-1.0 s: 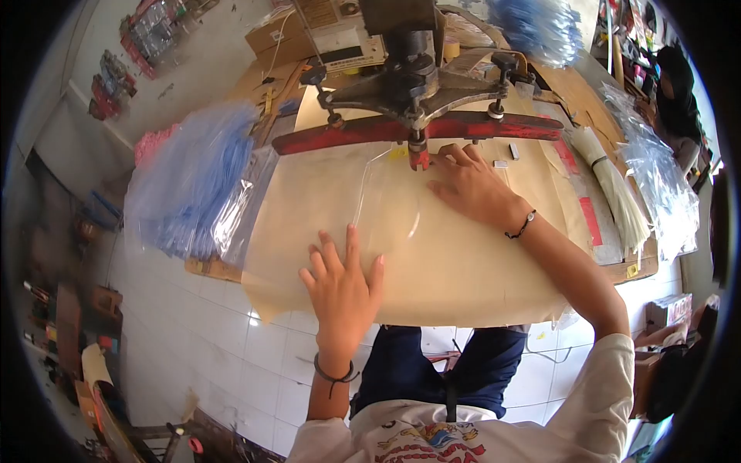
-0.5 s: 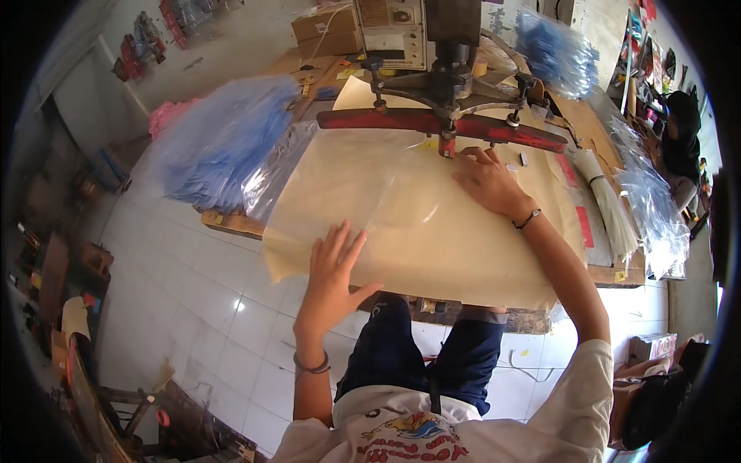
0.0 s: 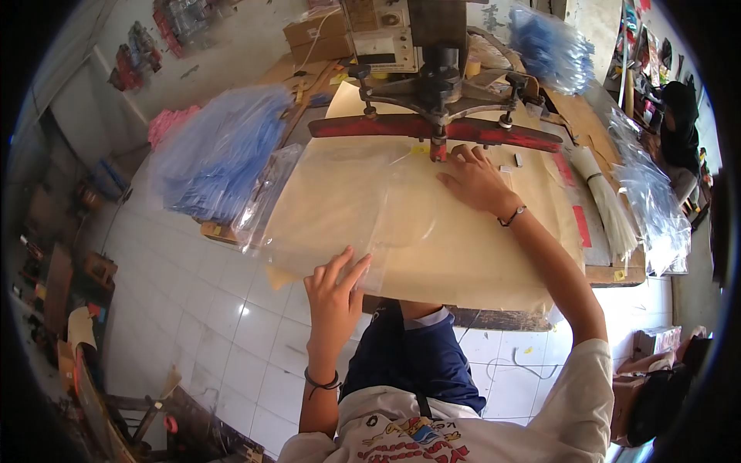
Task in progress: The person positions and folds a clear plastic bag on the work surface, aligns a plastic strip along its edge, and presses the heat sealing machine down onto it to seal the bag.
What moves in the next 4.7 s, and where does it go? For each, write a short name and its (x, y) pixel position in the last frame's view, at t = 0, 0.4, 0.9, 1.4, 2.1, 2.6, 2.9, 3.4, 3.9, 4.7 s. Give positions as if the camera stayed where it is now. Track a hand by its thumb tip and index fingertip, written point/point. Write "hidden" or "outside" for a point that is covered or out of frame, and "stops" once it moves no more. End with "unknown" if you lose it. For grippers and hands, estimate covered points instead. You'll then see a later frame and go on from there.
clear plastic bag: (333, 211) (328, 211) (330, 208) (336, 224) (347, 224) (369, 249) (385, 193) (390, 265) (402, 276) (411, 283)
left hand: (354, 286)/(368, 258) (355, 289)/(367, 256) (357, 290)/(369, 255) (385, 293)/(396, 264) (402, 289)/(400, 265) (280, 356)/(299, 326) (176, 278)/(198, 241) (289, 242)/(283, 223) (310, 264)/(298, 247) (326, 290)/(319, 266)
right hand: (444, 177)/(445, 157) (448, 164)/(443, 158) (434, 179)/(444, 161) (437, 196)/(430, 172) (451, 181)/(454, 163) (433, 215)/(428, 167) (471, 209)/(441, 185) (436, 217)/(423, 165) (442, 221)/(433, 199) (447, 226)/(441, 208)

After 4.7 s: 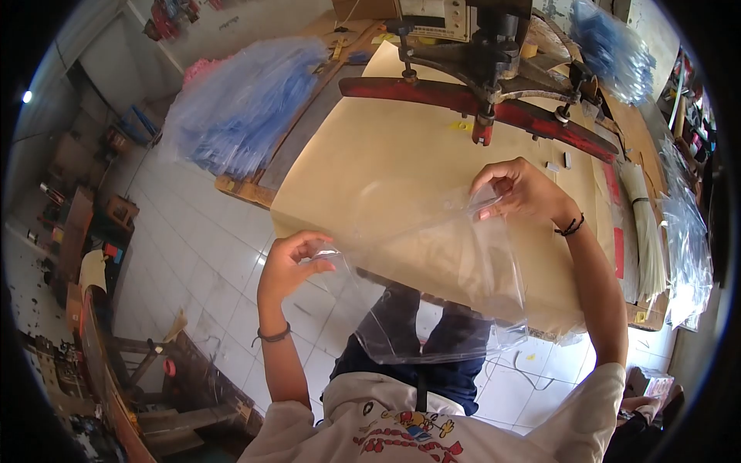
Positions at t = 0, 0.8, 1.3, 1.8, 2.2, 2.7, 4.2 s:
clear plastic bag: (426, 278) (424, 265) (420, 263) (408, 258) (410, 256) (408, 255) (422, 256)
left hand: (333, 267)/(329, 240) (323, 253)/(318, 223) (309, 259)/(313, 242) (285, 231)/(282, 224) (287, 229)/(282, 227) (311, 210)/(301, 199) (406, 219)/(414, 182)
right hand: (479, 221)/(476, 199) (501, 207)/(482, 178) (491, 189)/(474, 181) (495, 179)/(484, 166) (500, 170)/(498, 158) (496, 183)/(491, 182) (448, 224)/(440, 181)

